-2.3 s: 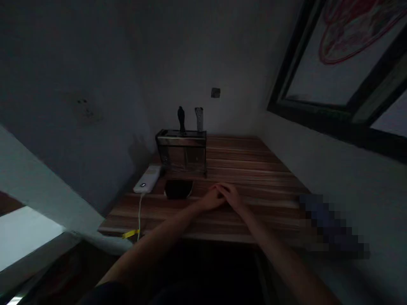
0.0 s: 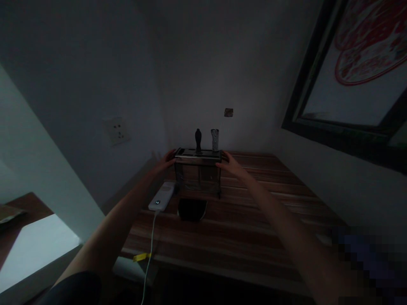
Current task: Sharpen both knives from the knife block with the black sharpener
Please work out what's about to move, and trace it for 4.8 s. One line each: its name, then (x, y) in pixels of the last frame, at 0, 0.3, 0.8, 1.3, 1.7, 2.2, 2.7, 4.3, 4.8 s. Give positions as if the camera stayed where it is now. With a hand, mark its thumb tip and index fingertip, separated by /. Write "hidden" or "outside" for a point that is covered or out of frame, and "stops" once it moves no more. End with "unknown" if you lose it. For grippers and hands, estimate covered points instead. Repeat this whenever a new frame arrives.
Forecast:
metal knife block: (198, 171) (198, 172) (198, 171) (198, 171) (203, 169) (231, 168) (246, 179) stops
black-handled knife: (198, 150) (198, 150) (198, 150) (198, 151) (204, 148) (232, 144) (247, 156) stops
left hand: (178, 160)/(178, 150) (179, 160)/(181, 151) (180, 161)/(181, 151) (180, 160)/(182, 154) (184, 156)/(185, 147) (208, 156)/(208, 145) (224, 168)/(220, 154) (206, 171)/(206, 165) unknown
right hand: (216, 165)/(220, 151) (215, 164)/(218, 151) (215, 163)/(218, 153) (215, 163)/(218, 154) (222, 160)/(223, 153) (254, 156)/(252, 149) (271, 169)/(268, 160) (288, 176)/(289, 170) (210, 214)/(207, 206)

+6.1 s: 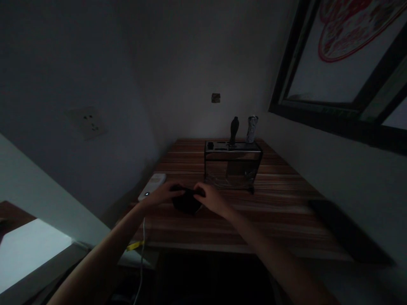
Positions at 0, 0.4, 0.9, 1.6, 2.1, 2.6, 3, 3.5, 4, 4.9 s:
black sharpener: (187, 201) (230, 201) (229, 205) (227, 203) (228, 203) (229, 204) (228, 203) (228, 204) (226, 203) (223, 196)
black-handled knife: (232, 142) (232, 142) (232, 142) (232, 142) (232, 142) (232, 142) (233, 143) (229, 143) (231, 130) outside
left hand: (185, 192)/(186, 189) (222, 191)/(222, 191) (226, 199)/(223, 195) (227, 200)/(227, 193) (226, 198)/(225, 191) (225, 179)/(233, 172) (238, 142)/(248, 144) (232, 141)/(230, 148) (237, 115)/(232, 118) (207, 46)/(191, 64)
right hand: (195, 195)/(193, 191) (234, 190)/(233, 186) (234, 194)/(234, 191) (234, 192)/(234, 191) (234, 193)/(236, 191) (234, 193)/(235, 191) (236, 194)/(235, 190) (235, 194)/(233, 190) (233, 194)/(230, 189) (230, 193)/(229, 188)

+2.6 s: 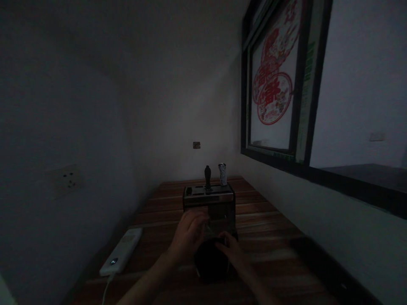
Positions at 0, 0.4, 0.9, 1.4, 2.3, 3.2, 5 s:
black sharpener: (212, 259) (211, 258) (210, 258) (209, 258) (206, 248) (218, 228) (213, 231)
black-handled knife: (208, 187) (208, 187) (207, 186) (206, 175) (182, 98) (209, 211) (210, 213)
left hand: (202, 227)/(209, 217) (212, 187)/(219, 188) (209, 185)/(207, 191) (209, 163)/(205, 166) (179, 127)/(168, 136) (208, 243)/(208, 248) (208, 246)/(206, 250)
right hand: (217, 242)/(218, 239) (218, 243)/(218, 238) (217, 244)/(215, 238) (216, 244)/(213, 238) (213, 243)/(213, 237) (228, 219)/(226, 215) (218, 225)/(212, 225)

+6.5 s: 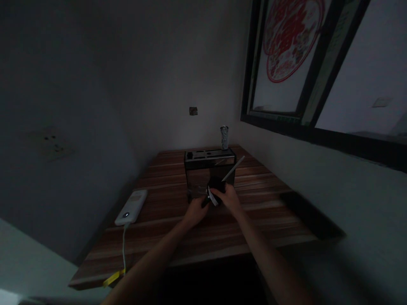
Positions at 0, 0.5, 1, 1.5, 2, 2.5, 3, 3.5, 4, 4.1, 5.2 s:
black sharpener: (216, 190) (238, 180) (252, 176) (235, 183) (219, 194) (218, 194) (227, 187) (246, 177) (251, 177) (251, 177) (215, 195)
black-handled knife: (225, 179) (226, 188) (228, 191) (225, 189) (226, 184) (226, 184) (224, 188) (225, 190) (226, 191) (226, 191) (226, 186)
left hand: (210, 202)/(213, 200) (216, 205)/(215, 208) (216, 207)/(217, 206) (214, 206)/(214, 207) (214, 206)/(216, 200) (213, 207)/(215, 199) (213, 204)/(212, 204) (213, 206)/(213, 205) (214, 207)/(214, 206) (214, 207)/(213, 207) (210, 206)/(213, 200)
right hand: (212, 189)/(213, 184) (236, 176)/(235, 174) (255, 171)/(252, 170) (233, 178)/(231, 177) (215, 195)/(215, 189) (213, 196)/(214, 190) (223, 185)/(223, 182) (247, 173)/(245, 171) (254, 173)/(251, 171) (253, 173)/(251, 171) (211, 198)/(213, 193)

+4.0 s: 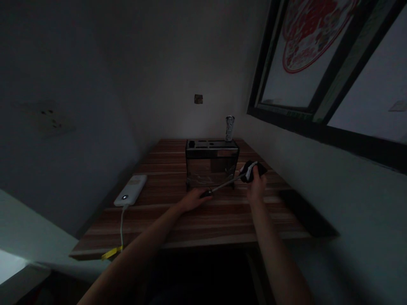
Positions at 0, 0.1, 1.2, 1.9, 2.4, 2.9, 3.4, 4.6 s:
black sharpener: (252, 172) (252, 172) (214, 187) (222, 181) (247, 174) (259, 173) (245, 174) (217, 185)
right hand: (255, 168)/(253, 166) (255, 168)/(253, 166) (210, 189)/(212, 184) (222, 178)/(221, 176) (250, 170)/(248, 167) (264, 170)/(263, 169) (247, 170)/(246, 167) (212, 185)/(213, 182)

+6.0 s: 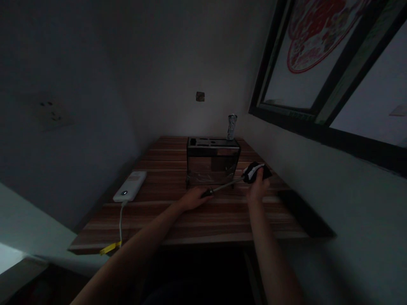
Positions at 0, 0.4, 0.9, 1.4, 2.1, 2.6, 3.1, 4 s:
black sharpener: (256, 173) (250, 172) (216, 185) (215, 186) (236, 176) (257, 173) (248, 174) (215, 186)
black-handled knife: (227, 185) (227, 183) (226, 176) (225, 176) (224, 179) (227, 184) (226, 182) (226, 176)
right hand: (262, 170)/(259, 168) (255, 170)/(252, 167) (213, 185)/(213, 181) (211, 187)/(212, 183) (235, 171)/(234, 169) (261, 169)/(260, 168) (251, 170)/(250, 168) (210, 186)/(212, 181)

